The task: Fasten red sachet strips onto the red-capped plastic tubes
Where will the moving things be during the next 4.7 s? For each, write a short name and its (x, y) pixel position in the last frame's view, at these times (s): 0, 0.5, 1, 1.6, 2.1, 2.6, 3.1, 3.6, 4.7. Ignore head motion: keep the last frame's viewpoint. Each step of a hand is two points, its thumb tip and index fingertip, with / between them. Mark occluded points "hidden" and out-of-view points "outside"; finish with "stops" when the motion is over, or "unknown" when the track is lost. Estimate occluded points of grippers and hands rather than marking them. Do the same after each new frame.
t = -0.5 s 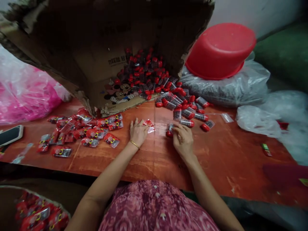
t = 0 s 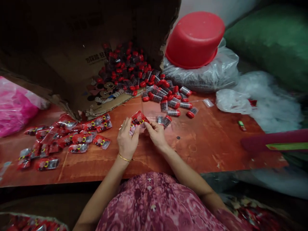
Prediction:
red-capped plastic tube: (167, 121) (167, 121) (167, 120) (160, 141) (152, 137) (145, 132) (139, 135) (122, 136) (116, 124)
red printed clear sachet: (135, 124) (145, 129) (146, 129) (147, 134) (143, 130) (140, 129) (133, 131) (120, 135) (116, 122)
red-capped plastic tube: (160, 120) (160, 120) (160, 120) (160, 120) (160, 120) (160, 120) (160, 120) (160, 120) (158, 126)
left hand: (138, 126)/(135, 121) (147, 128)/(145, 131) (144, 125)/(143, 130) (144, 130)/(144, 132) (148, 131)/(146, 130) (144, 127)/(144, 129) (141, 127)/(142, 129) (130, 134)/(133, 139) (138, 123)/(140, 122)
right hand: (145, 122)/(143, 127) (150, 128)/(153, 137) (167, 122)/(169, 119) (167, 135)/(160, 138) (160, 134)/(153, 134) (153, 131)/(150, 131) (146, 133)/(145, 130) (126, 141)/(135, 140) (156, 125)/(156, 123)

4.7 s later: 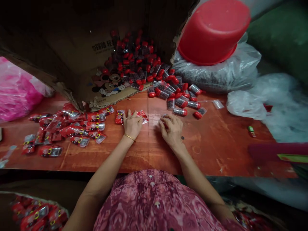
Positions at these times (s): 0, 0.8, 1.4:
red-capped plastic tube: (162, 124) (169, 121) (164, 126)
red printed clear sachet: (141, 117) (145, 122) (144, 121)
left hand: (142, 118)/(143, 118) (151, 125)/(147, 127) (143, 120)/(144, 121)
right hand: (161, 122)/(161, 120) (150, 124)/(149, 132) (166, 125)/(163, 122)

